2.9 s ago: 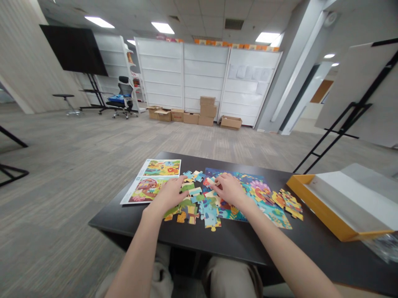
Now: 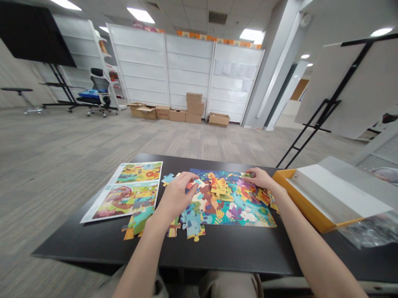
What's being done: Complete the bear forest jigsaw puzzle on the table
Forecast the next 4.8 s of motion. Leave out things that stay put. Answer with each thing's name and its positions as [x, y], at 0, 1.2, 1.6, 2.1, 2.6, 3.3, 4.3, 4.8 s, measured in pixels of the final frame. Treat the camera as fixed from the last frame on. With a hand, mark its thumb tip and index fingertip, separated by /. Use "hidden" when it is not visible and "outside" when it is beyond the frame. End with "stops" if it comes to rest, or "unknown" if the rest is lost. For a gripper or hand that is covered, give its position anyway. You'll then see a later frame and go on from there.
orange puzzle piece: hidden hidden hidden [250, 193] [252, 194] [273, 215] [274, 218] [274, 218]
left hand: [196, 183]/[199, 181] [181, 185]/[183, 183] [184, 187]/[186, 186] [202, 192]/[203, 192] [212, 195]/[215, 195] [210, 196]/[212, 197] stops
right hand: [243, 178]/[245, 175] [243, 178]/[246, 175] [244, 173]/[247, 172] [254, 176]/[254, 177] [257, 194]/[260, 192] [264, 215]/[264, 203] [272, 204]/[267, 193] [271, 204]/[268, 194]

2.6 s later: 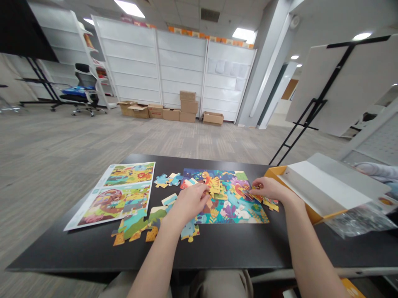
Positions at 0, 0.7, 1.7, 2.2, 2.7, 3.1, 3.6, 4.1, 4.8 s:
orange puzzle piece: [246, 192] [266, 212] [266, 215] stops
left hand: [206, 195]/[209, 194] [204, 196]/[206, 196] [203, 195]/[205, 197] [203, 196]/[204, 197] [201, 195]/[203, 194] [175, 195]/[177, 194] [150, 213]/[152, 209] [156, 246]/[158, 225] [137, 234]/[139, 211]
right hand: [250, 192]/[253, 190] [257, 212]/[257, 200] [264, 200]/[260, 190] [264, 201]/[261, 191] [263, 199]/[262, 192] [257, 180]/[260, 179] [245, 175]/[246, 177] [241, 178]/[243, 179] [240, 179]/[241, 180]

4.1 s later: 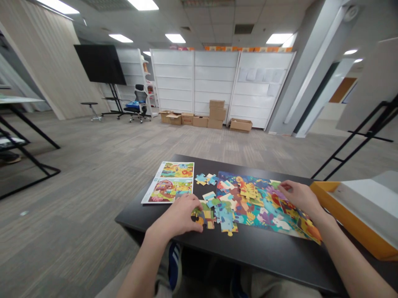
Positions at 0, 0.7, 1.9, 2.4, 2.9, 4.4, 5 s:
green and sky-blue puzzle piece: hidden [185, 206] [242, 200] [251, 192] [256, 190] [278, 199] [286, 212]
left hand: [202, 230]/[202, 213] [187, 216]/[187, 199] [242, 208]/[246, 186] [249, 202]/[251, 177] [251, 199]/[253, 175] [238, 195]/[239, 193] [239, 196]/[239, 194]
right hand: [279, 187]/[280, 188] [277, 188]/[278, 189] [244, 191]/[242, 192] [254, 184]/[251, 185] [258, 185]/[253, 184] [271, 190]/[271, 193] [272, 206]/[275, 207]

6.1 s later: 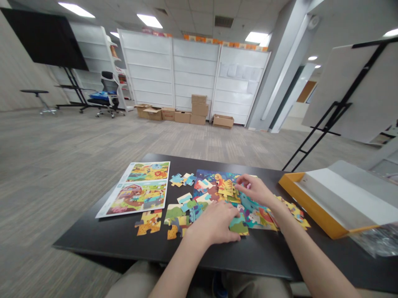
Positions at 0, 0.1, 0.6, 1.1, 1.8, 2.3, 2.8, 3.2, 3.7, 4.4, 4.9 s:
green and sky-blue puzzle piece: [239, 226] [239, 226] [236, 226] [236, 226] [236, 226] [236, 226] [236, 226] [236, 226] [234, 225] [238, 204] [239, 196]
green and yellow puzzle piece: [233, 199] [233, 199] [233, 198] [233, 198] [234, 196] [241, 192] [228, 198] [225, 196] [218, 200] [214, 198] [219, 196]
left hand: [241, 241]/[241, 218] [241, 241]/[240, 220] [242, 242]/[239, 222] [242, 240]/[239, 220] [237, 241]/[241, 215] [236, 231]/[234, 208] [232, 214]/[225, 190] [229, 207]/[226, 188] [213, 205]/[219, 186] [212, 206]/[217, 187] [221, 208]/[222, 186]
right hand: [235, 186]/[237, 185] [232, 188]/[234, 182] [230, 191]/[229, 185] [231, 192]/[229, 186] [236, 203]/[233, 191] [247, 202]/[245, 191] [237, 207]/[232, 189] [233, 206]/[227, 186] [240, 228]/[238, 210] [235, 203]/[239, 197] [236, 188]/[238, 185]

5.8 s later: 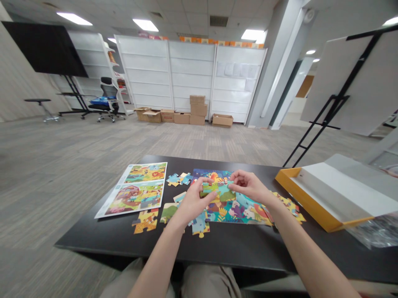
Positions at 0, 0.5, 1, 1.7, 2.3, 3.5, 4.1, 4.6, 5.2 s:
green and sky-blue puzzle piece: [226, 193] [225, 193] [230, 194] [238, 223] [241, 226] stops
green and yellow puzzle piece: [210, 191] [209, 192] [208, 191] [197, 193] [223, 217] stops
cream and turquoise edge puzzle piece: [180, 199] [180, 199] [180, 199] [180, 199] [180, 199] [191, 192] [225, 188] [248, 170] [240, 175]
left hand: [217, 193]/[213, 184] [216, 192]/[212, 186] [211, 192]/[211, 186] [196, 186]/[198, 184] [220, 210]/[221, 209] [193, 203]/[194, 185] [223, 203]/[228, 185] [212, 195]/[220, 182] [231, 185]/[236, 178]
right hand: [228, 186]/[231, 183] [227, 188]/[229, 185] [233, 189]/[235, 189] [240, 216]/[240, 212] [244, 220]/[245, 215] [231, 195]/[236, 197] [227, 187]/[225, 185] [247, 165]/[248, 168] [255, 176]/[250, 175]

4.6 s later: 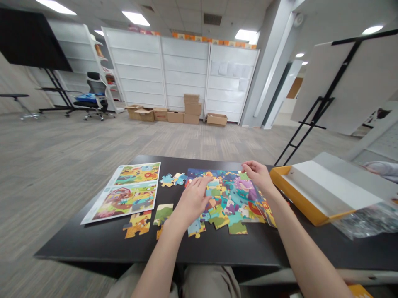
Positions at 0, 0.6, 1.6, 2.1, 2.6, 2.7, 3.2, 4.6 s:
cream and turquoise edge puzzle piece: [243, 169] [235, 174] stops
left hand: [207, 195]/[215, 182] [225, 184]/[230, 177] [233, 177]/[235, 176] [213, 176]/[214, 168] [192, 192]/[195, 189] [187, 194]/[190, 191] [199, 201]/[197, 195] [238, 235]/[241, 211]
right hand: [242, 164]/[242, 167] [249, 174]/[244, 174] [246, 176]/[243, 176] [244, 178]/[243, 176] [244, 178]/[244, 177] [244, 178]/[244, 177] [245, 177]/[245, 174] [245, 172]/[243, 171]

